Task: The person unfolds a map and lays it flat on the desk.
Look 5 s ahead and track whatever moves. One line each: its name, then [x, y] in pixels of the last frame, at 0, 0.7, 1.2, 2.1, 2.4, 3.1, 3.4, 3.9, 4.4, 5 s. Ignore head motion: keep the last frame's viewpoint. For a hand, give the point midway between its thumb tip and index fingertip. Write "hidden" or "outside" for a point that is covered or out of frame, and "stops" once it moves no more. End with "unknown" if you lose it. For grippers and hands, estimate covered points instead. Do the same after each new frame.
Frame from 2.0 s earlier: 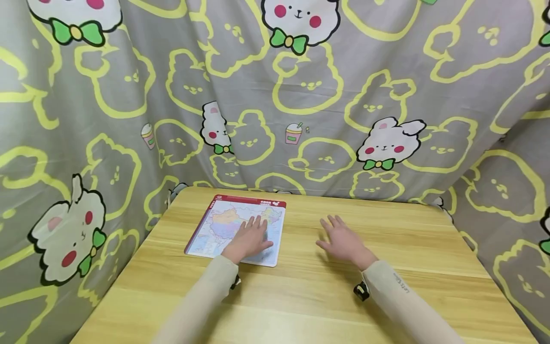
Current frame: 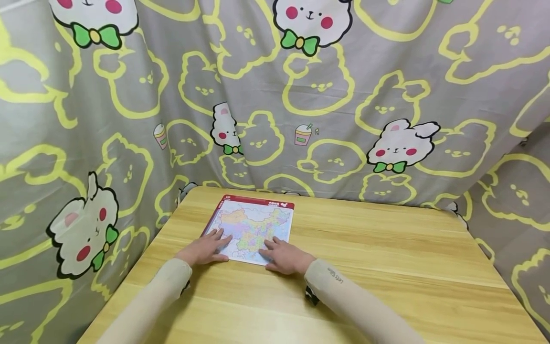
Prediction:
folding map with red border: [247, 229] [261, 232] [275, 233] [295, 237] [301, 238] [315, 240] stops
left hand: [229, 249] [241, 253] [253, 256] [274, 260] [279, 261] [296, 267] [296, 266] [294, 266] [295, 271] [298, 275]
right hand: [261, 261] [274, 267] [289, 270] [313, 275] [319, 276] [337, 275] [338, 275] [339, 274] [342, 272] [344, 269]

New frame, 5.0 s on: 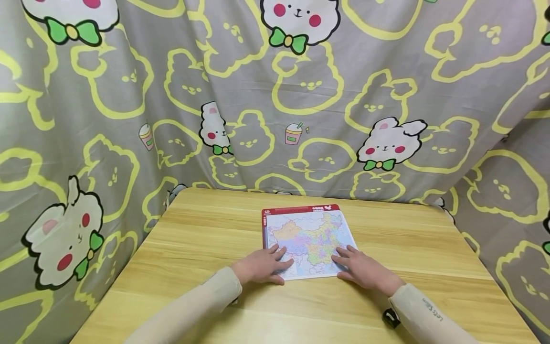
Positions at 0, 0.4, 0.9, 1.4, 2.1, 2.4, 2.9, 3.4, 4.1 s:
right hand: [337, 268] [338, 264] [340, 259] [342, 254] [343, 245] [343, 243] [340, 247] [323, 268] [303, 288]

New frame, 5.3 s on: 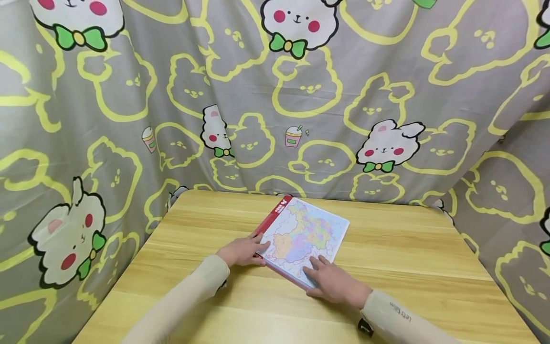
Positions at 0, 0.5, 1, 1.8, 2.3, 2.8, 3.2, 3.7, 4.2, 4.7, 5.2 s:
folding map with red border: [300, 240] [300, 239] [299, 238] [298, 235] [298, 234] [299, 233] [300, 230] stops
right hand: [306, 283] [309, 282] [313, 279] [314, 277] [319, 272] [322, 268] [323, 264] [324, 261] [324, 261] [316, 258] [294, 257]

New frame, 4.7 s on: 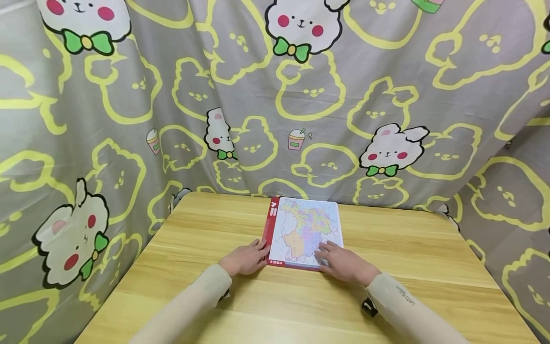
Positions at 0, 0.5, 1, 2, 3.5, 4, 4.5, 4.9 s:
right hand: [319, 263] [296, 261] [283, 261] [275, 259] [286, 250] [291, 249] [298, 251] [306, 247]

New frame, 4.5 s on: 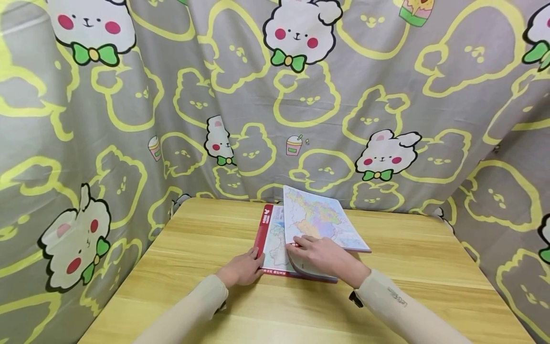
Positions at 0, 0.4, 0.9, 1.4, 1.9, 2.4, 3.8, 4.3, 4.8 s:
left hand: [264, 265] [260, 265] [255, 265] [248, 263] [242, 263] [233, 262] [220, 259] [217, 257] [215, 257]
right hand: [296, 253] [304, 248] [311, 245] [320, 240] [330, 241] [339, 240] [355, 245] [358, 251] [361, 257]

